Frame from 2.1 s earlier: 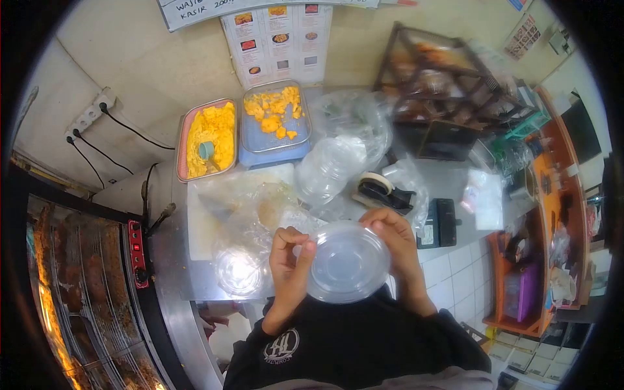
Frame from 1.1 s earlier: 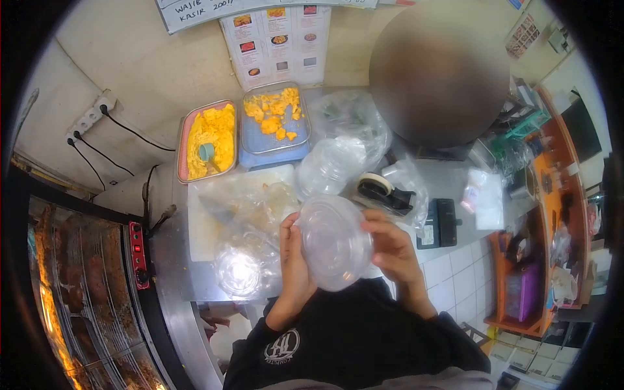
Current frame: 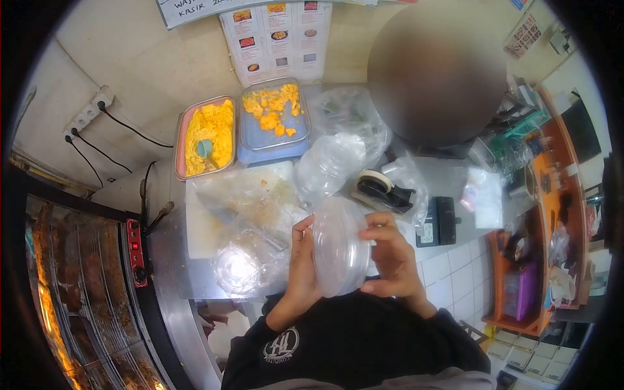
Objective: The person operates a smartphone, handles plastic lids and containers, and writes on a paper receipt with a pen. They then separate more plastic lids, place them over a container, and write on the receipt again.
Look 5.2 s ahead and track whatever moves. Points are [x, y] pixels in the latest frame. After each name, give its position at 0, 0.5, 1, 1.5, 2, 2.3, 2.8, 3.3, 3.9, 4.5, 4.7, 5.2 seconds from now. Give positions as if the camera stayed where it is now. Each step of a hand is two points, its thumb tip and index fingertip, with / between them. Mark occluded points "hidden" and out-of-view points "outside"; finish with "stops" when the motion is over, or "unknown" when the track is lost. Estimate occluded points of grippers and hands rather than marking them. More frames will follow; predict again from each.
stack of clear round plastic lids: [341, 247] [329, 236] [329, 231] [318, 227] [315, 226] [314, 225] [361, 140] [339, 153] stops
stack of clear round plastic lids: [238, 268] [238, 268] [238, 268] [238, 268] [238, 268] [238, 268] [238, 268] [238, 268] [238, 268] [245, 283] [253, 293] [253, 298]
clear crinkled plastic bag: [253, 239] [253, 239] [253, 239] [253, 239] [253, 239] [253, 239] [253, 239] [253, 239] [255, 250] [277, 270] [290, 274] [291, 277]
left hand: [310, 230]/[318, 219] [296, 228]/[298, 215] [314, 236]/[296, 214] [303, 238]/[289, 219] [299, 239]/[285, 219] [301, 239]/[286, 220] [356, 170]/[365, 159] [324, 268]/[336, 256] [224, 281]/[220, 279] [232, 281]/[226, 268] [243, 289]/[245, 264] [242, 290]/[251, 282]
right hand: [360, 292]/[361, 234] [367, 255]/[362, 220] [384, 215]/[384, 199] [460, 230]/[461, 226] [449, 232]/[455, 226] [450, 235]/[455, 227] [462, 232]/[464, 229] [437, 187]/[438, 182] [261, 255]/[257, 258] [268, 273]/[257, 249] [270, 293]/[262, 270] [277, 296]/[262, 274]

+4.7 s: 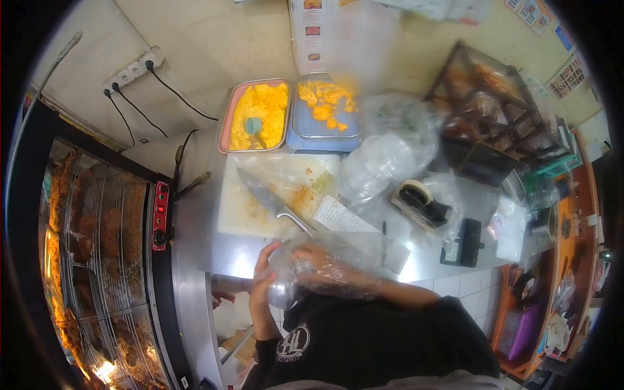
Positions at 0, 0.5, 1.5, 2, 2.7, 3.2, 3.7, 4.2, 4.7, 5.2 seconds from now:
stack of clear round plastic lids: [283, 278] [281, 283] [389, 205] [366, 231] [367, 259] [372, 258] [378, 260] [375, 262] [376, 256] [372, 261]
small stack of clear round plastic lids: hidden hidden [249, 254] [247, 245] [255, 242] stops
clear crinkled plastic bag: [324, 265] [323, 269] [258, 218] [259, 208] [269, 205] stops
left hand: [275, 271]/[280, 247] [271, 273]/[281, 266] [210, 234]/[220, 234] [256, 227]/[226, 218] [363, 278]/[374, 280] [368, 278]/[377, 280] [371, 277]/[381, 281] [366, 263]/[360, 232] [362, 268]/[365, 246] [357, 279]/[373, 271]
right hand: [298, 280]/[294, 256] [304, 285]/[293, 260] [410, 196]/[407, 183] [386, 232]/[389, 213] [393, 266]/[385, 260] [398, 275]/[390, 268] [394, 279]/[405, 272] [375, 268]/[378, 247] [395, 254]/[397, 239] [398, 282]/[391, 265]

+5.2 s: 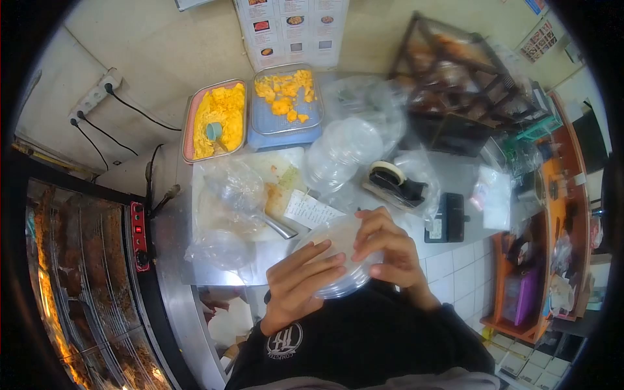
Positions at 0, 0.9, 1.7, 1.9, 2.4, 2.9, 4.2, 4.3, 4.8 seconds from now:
stack of clear round plastic lids: [333, 257] [333, 260] [336, 276] [335, 274] [331, 274] [332, 274] [342, 249] [336, 248] [334, 243]
left hand: [327, 276]/[340, 267] [342, 283]/[358, 280] [347, 294]/[342, 282] [347, 300]/[342, 286] [345, 311]/[341, 300] [341, 307]/[342, 300] [316, 268]/[288, 257] [306, 258]/[285, 252] [303, 251]/[299, 240]
right hand: [367, 276]/[356, 259] [371, 278]/[359, 264] [353, 288]/[351, 280] [352, 293]/[354, 282] [353, 308]/[359, 299] [353, 306]/[360, 299] [363, 262]/[371, 224] [363, 271]/[366, 229] [369, 276]/[361, 226]

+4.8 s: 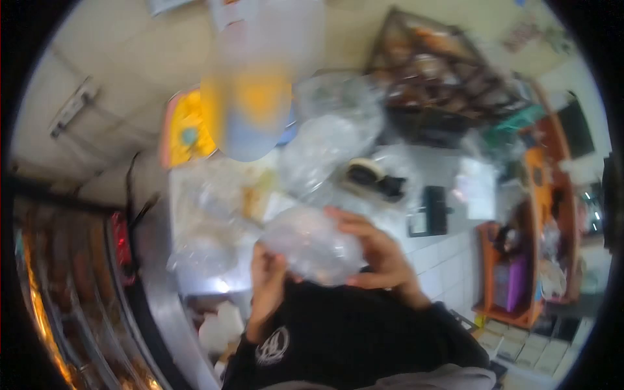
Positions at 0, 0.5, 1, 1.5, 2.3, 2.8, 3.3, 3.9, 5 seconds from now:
stack of clear round plastic lids: [311, 247] [323, 229] [328, 251] [324, 260] [330, 280] [327, 284] [327, 284] [326, 281] [272, 225]
left hand: [281, 256]/[277, 244] [286, 246]/[276, 233] [326, 271]/[304, 236] [303, 270]/[277, 230] [299, 303]/[275, 272] [289, 299]/[275, 278] [294, 311]/[274, 282] [291, 307]/[273, 282] [248, 226]/[247, 213]
right hand: [349, 280]/[337, 229] [346, 223]/[345, 190] [349, 232]/[326, 226] [375, 243]/[337, 236] [377, 289]/[343, 277] [365, 305]/[341, 285] [386, 297]/[341, 288] [374, 295]/[341, 286] [458, 208]/[460, 205]

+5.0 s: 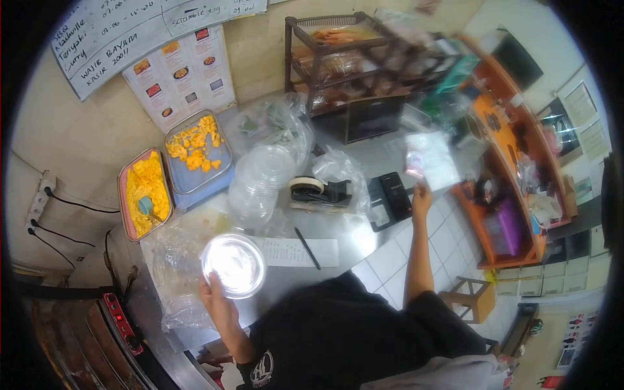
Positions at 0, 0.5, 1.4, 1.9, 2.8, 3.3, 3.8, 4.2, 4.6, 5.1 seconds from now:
stack of clear round plastic lids: [234, 266] [232, 268] [230, 269] [268, 264] [252, 268] [249, 267] [245, 268] [241, 268] [245, 268] [282, 259]
left hand: [213, 273]/[210, 262] [210, 275]/[209, 264] [208, 275]/[206, 264] [242, 272]/[234, 256] [225, 276]/[223, 263] [224, 276]/[221, 262] unknown
right hand: [415, 186]/[417, 183] [413, 203]/[413, 197] [409, 204]/[412, 197] [338, 211]/[336, 207] [402, 196]/[408, 193] [403, 197]/[408, 193] [408, 208]/[411, 196] [404, 208]/[409, 196] [410, 205]/[412, 195] [305, 233]/[301, 216]

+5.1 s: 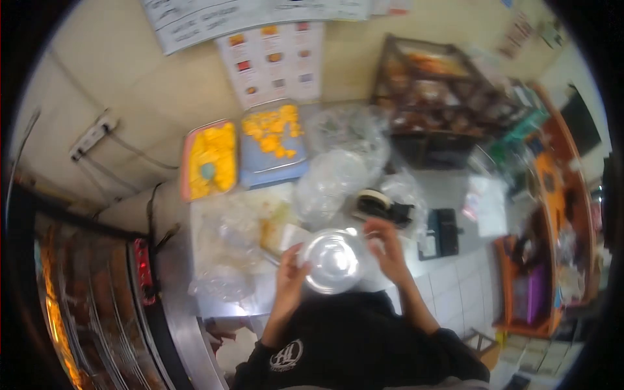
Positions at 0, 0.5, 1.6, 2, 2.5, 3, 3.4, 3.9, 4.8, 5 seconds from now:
stack of clear round plastic lids: [332, 260] [340, 174] [361, 156] stops
small stack of clear round plastic lids: [223, 286] [223, 286] [231, 264] [245, 253] [347, 226] [342, 225] [295, 262] [300, 268] [311, 271] [305, 274]
clear crinkled plastic bag: [227, 250] [227, 250] [259, 244] [275, 260] [233, 267] [222, 240] [223, 250] stops
left hand: [309, 265]/[298, 244] [265, 276]/[234, 257] [248, 289]/[236, 282] [246, 277]/[248, 271] [184, 285]/[179, 279] [197, 281]/[174, 283] [289, 265]/[273, 248] [305, 272]/[283, 258] [332, 301]/[308, 257] [329, 306]/[308, 264]
right hand: [367, 243]/[368, 227] [357, 151]/[353, 146] [248, 265]/[235, 255] [259, 261]/[253, 238] [372, 224]/[360, 201] [368, 202]/[357, 193] [312, 242]/[308, 232] [304, 271]/[303, 254] [313, 241]/[316, 243] [315, 250]/[315, 252]

